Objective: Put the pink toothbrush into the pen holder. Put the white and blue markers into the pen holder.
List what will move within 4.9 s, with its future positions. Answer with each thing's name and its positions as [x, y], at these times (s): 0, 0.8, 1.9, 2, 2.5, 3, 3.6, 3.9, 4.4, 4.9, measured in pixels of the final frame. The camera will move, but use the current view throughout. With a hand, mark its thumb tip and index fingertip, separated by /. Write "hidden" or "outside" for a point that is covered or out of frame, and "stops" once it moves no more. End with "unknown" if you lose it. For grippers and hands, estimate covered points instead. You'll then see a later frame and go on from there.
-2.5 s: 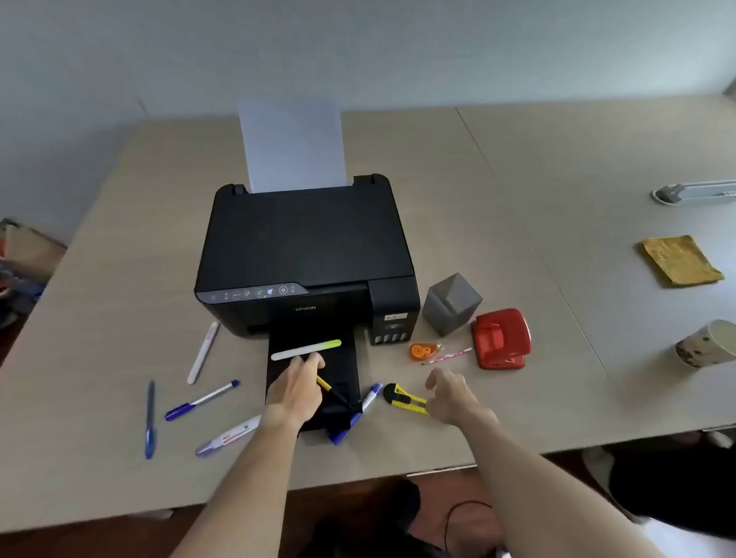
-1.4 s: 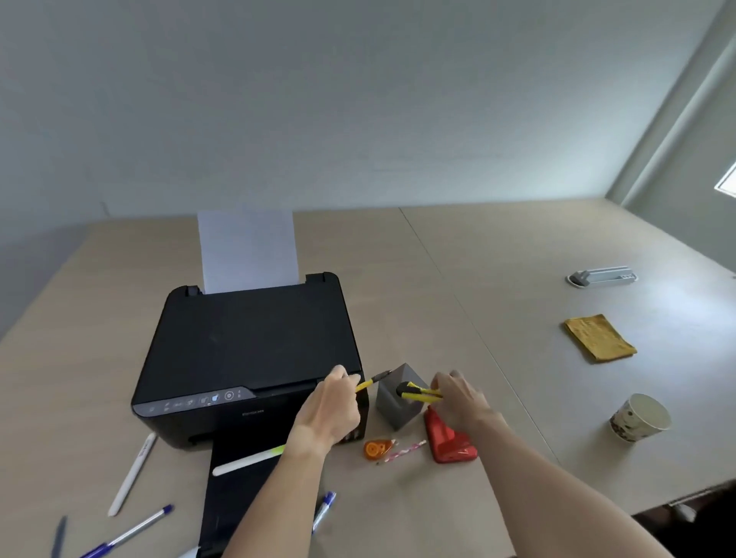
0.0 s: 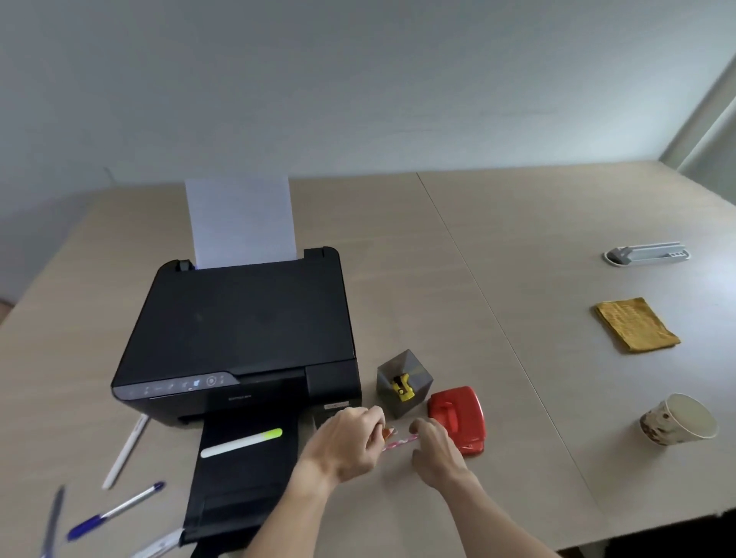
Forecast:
orange correction tape: [386, 433] [379, 438] [398, 377] [396, 372] [390, 375] [390, 375] [390, 375] [390, 375] [390, 375] hidden
pink striped toothbrush: [403, 442] [417, 471] [423, 382] [423, 382] [423, 382] [423, 382] [423, 382] [423, 382] hidden hidden
white marker with yellow-green end: [241, 443] [241, 443] [241, 443] [241, 443] [241, 443] [241, 443] [238, 457] [265, 459] [342, 434] [366, 362]
blue marker: [295, 518] [295, 518] [295, 518] [295, 518] [295, 518] [295, 518] [278, 555] [341, 499] [426, 388] [412, 382]
left hand: [381, 423]/[379, 430] [370, 444]/[372, 413] [399, 380]/[399, 361] [401, 373]/[393, 355] [386, 400]/[385, 402] [244, 503]/[248, 479] [207, 484]/[215, 461] [220, 479]/[237, 461] [325, 418]/[330, 428] [357, 348]/[356, 362]
right hand: [425, 450]/[411, 431] [450, 497]/[432, 483] [470, 402]/[452, 391] [472, 402]/[456, 392] [440, 439]/[439, 444] [348, 501]/[334, 476] [322, 536]/[313, 521] [380, 497]/[373, 492] [467, 413]/[456, 402] [468, 406]/[448, 378]

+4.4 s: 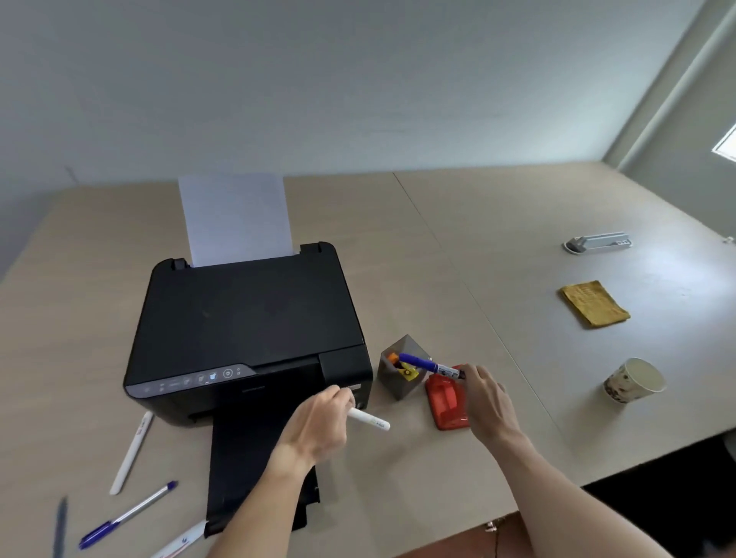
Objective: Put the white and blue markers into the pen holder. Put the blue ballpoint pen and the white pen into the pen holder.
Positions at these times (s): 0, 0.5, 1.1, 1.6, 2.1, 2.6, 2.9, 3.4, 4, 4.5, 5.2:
white marker with yellow-green end: [357, 414] [376, 346] [399, 355] [394, 362] stops
blue marker: [431, 366] [416, 364] stops
white ballpoint pen with blue cap: [129, 514] [129, 514] [129, 514] [129, 514] [129, 514] [129, 514] [150, 506] [138, 493] [321, 425] [397, 343] [402, 349]
thick white pen with pale blue cap: [179, 542] [179, 542] [179, 542] [179, 542] [179, 542] outside outside [241, 468] [394, 379] [432, 338] [425, 354]
left hand: [343, 399]/[348, 408] [370, 331]/[369, 345] [401, 332]/[398, 322] [334, 366]/[340, 370] [151, 478]/[152, 482] [78, 543]/[72, 533] [96, 532]/[94, 515] [86, 555]/[98, 530] [302, 426]/[309, 425] [389, 338]/[386, 341] [406, 352]/[408, 329]
right hand: [470, 384]/[458, 376] [468, 379]/[447, 357] [468, 393]/[461, 396] [408, 414]/[412, 429] [236, 457]/[243, 464] outside/[173, 541] outside/[148, 551] [237, 480]/[231, 470] [391, 380]/[391, 394] [429, 340]/[429, 341] [453, 376]/[452, 382]

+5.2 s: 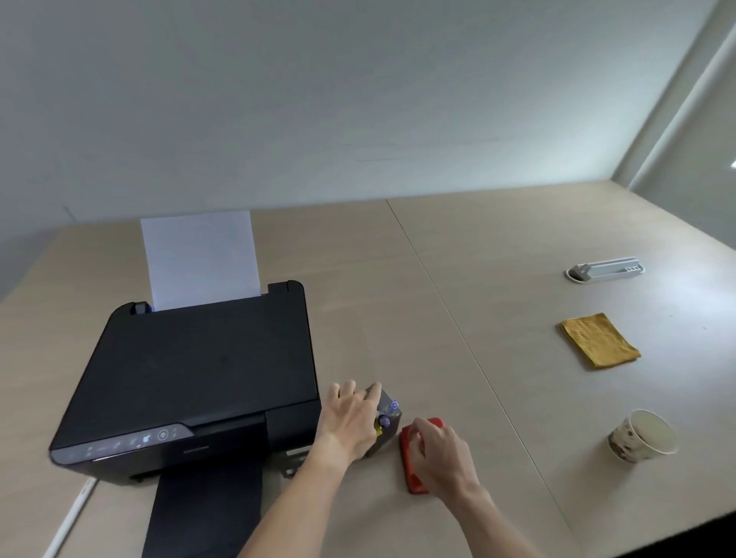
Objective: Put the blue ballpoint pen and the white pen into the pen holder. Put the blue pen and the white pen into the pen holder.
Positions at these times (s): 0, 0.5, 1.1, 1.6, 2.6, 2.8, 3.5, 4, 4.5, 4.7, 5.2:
translucent blue pen: outside outside outside outside [67, 538] [168, 508] [335, 406] [359, 402] hidden hidden hidden
slim white pen: [70, 518] [70, 518] [70, 518] [67, 506] [93, 518] [222, 487] [384, 401] [389, 402] hidden hidden hidden
gray square pen holder: [384, 422] [384, 422] [384, 422] [384, 422] [384, 422] [384, 422] [384, 422] [384, 422] [383, 420] [383, 416] [364, 397]
red hole punch: [419, 457] [419, 457] [419, 457] [419, 457] [419, 457] [419, 457] [419, 457] [419, 457] [419, 457] [427, 455] [433, 430]
left hand: [366, 407]/[372, 379] [298, 412]/[318, 406] [19, 544]/[14, 550] outside [12, 556]/outside [125, 512]/[122, 520] [308, 401]/[315, 408] [340, 387]/[344, 394] [375, 405]/[375, 389] [387, 413]/[375, 398] [361, 398]/[366, 369]
right hand: [419, 437]/[417, 444] [356, 463]/[363, 483] [161, 509]/[162, 524] [9, 549]/[56, 533] [129, 500]/[116, 516] [257, 473]/[245, 490] [408, 403]/[395, 395] [407, 403]/[401, 374] [448, 451]/[447, 428] [432, 454]/[443, 427] [433, 420]/[442, 387]

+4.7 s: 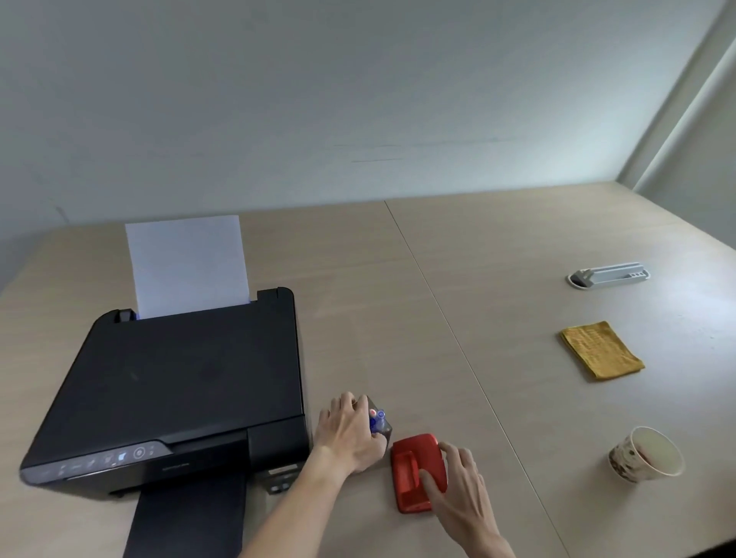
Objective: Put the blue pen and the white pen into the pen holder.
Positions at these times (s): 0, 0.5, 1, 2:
gray square pen holder: [373, 431] [354, 411] [340, 362] [333, 332]
red hole punch: [417, 473] [425, 446] [393, 365] [377, 331]
left hand: [376, 430]/[364, 413] [350, 413]/[356, 382] [336, 355]/[342, 332] [328, 333]/[334, 301]
right hand: [422, 474]/[434, 444] [425, 436]/[435, 401] [394, 355]/[385, 332] [388, 324]/[371, 297]

